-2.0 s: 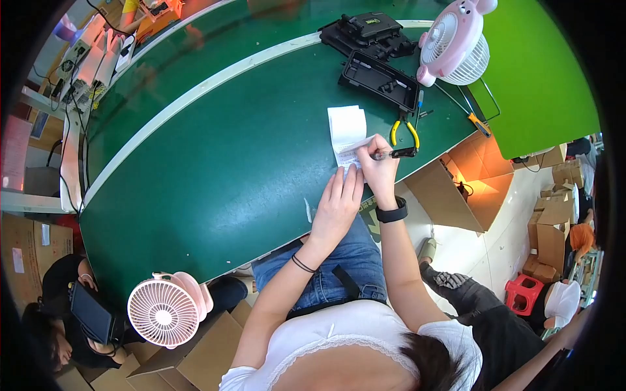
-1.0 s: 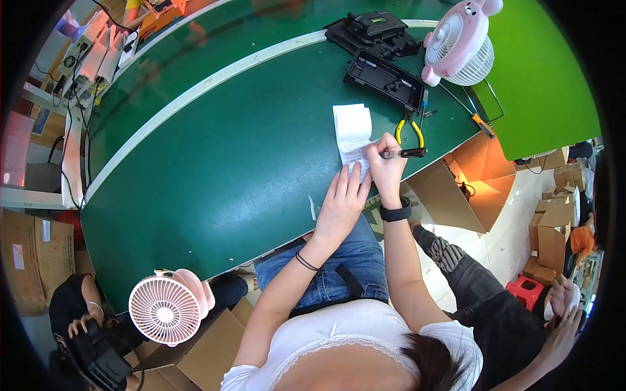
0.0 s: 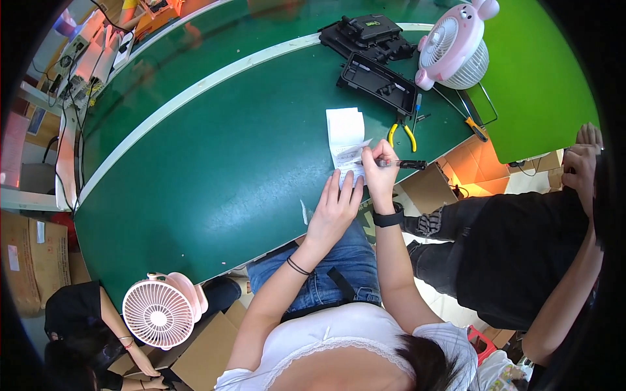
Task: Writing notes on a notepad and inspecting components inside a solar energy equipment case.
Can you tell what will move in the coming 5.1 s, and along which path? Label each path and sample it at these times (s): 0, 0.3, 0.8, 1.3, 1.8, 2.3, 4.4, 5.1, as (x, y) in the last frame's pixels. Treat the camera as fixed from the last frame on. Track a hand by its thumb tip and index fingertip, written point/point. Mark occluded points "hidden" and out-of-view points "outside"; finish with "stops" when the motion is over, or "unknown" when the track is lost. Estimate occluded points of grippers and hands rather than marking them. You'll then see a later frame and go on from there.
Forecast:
black and clear pen: (400, 163) (394, 162) (389, 165) (386, 159) (386, 162) (382, 154) (390, 158) (390, 159)
right hand: (365, 147)/(374, 160) (356, 149)/(367, 163) (352, 151)/(364, 163) (351, 151)/(363, 160) (353, 154)/(363, 162) (347, 149)/(359, 156) (356, 151)/(368, 160) (359, 152)/(369, 161)

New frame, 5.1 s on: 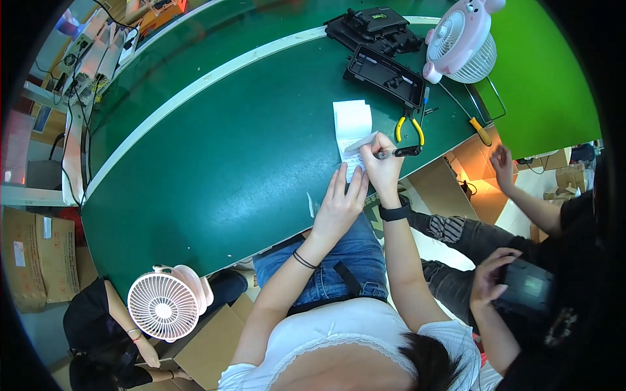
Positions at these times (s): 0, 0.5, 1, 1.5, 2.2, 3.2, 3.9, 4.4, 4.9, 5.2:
black and clear pen: (397, 152) (398, 151) (398, 152) (398, 151) (402, 150) (405, 151) (406, 152) (407, 153) (407, 151) (415, 160)
right hand: (366, 145)/(376, 154) (365, 146)/(376, 153) (366, 145)/(375, 153) (367, 144)/(377, 152) (370, 144)/(380, 152) (372, 145)/(382, 153) (375, 144)/(384, 153) (376, 145)/(385, 152) (376, 143)/(385, 152) (381, 140)/(390, 153)

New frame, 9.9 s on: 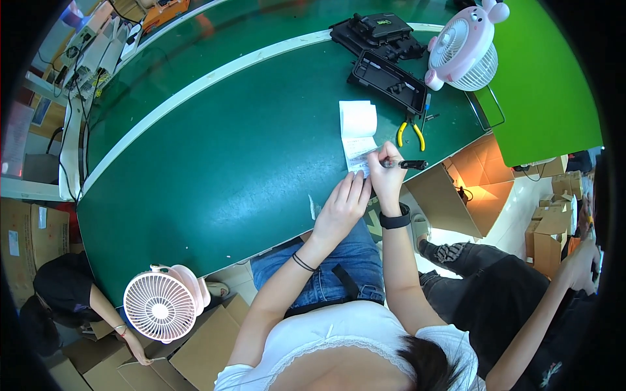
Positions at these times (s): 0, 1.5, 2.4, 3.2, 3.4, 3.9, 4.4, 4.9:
black and clear pen: (403, 164) (400, 165) (399, 165) (410, 169) (410, 168) (409, 169) (410, 167) (421, 172)
left hand: (357, 197)/(365, 179) (354, 195)/(360, 175) (354, 195)/(360, 175) (356, 196)/(365, 174) (356, 197)/(365, 173) (356, 199)/(366, 173) (355, 197)/(366, 173) (358, 184)/(358, 164)
right hand: (372, 151)/(382, 162) (367, 154)/(377, 166) (367, 155)/(378, 165) (380, 155)/(389, 167) (378, 155)/(388, 166) (378, 156)/(388, 167) (378, 155)/(388, 166) (399, 153)/(410, 166)

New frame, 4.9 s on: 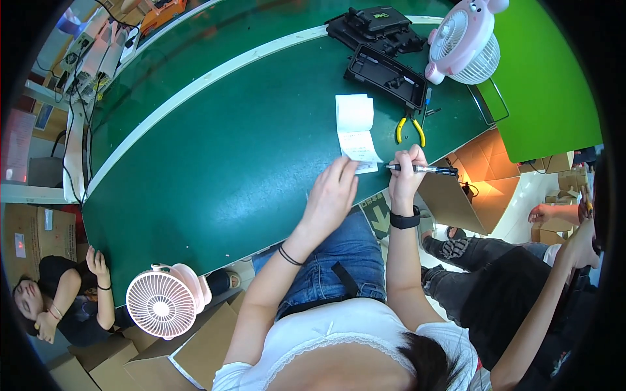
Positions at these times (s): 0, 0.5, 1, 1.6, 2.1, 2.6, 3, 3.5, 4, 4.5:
black and clear pen: (422, 169) (421, 169) (422, 170) (423, 170) (423, 170) (401, 143) stops
left hand: (356, 181)/(355, 161) (351, 169)/(351, 146) (350, 165)/(350, 132) (348, 145)/(345, 137) (345, 146)/(339, 124) (353, 164)/(348, 147) (348, 159)/(345, 141) (348, 160)/(345, 142) (348, 159)/(347, 137) (349, 159)/(347, 136)
right hand: (398, 149)/(409, 162) (398, 148)/(409, 162) (400, 147)/(410, 164) (403, 146)/(412, 162) (403, 145)/(411, 162) (373, 126)/(382, 139) (362, 132)/(373, 142) (366, 135)/(377, 145) stops

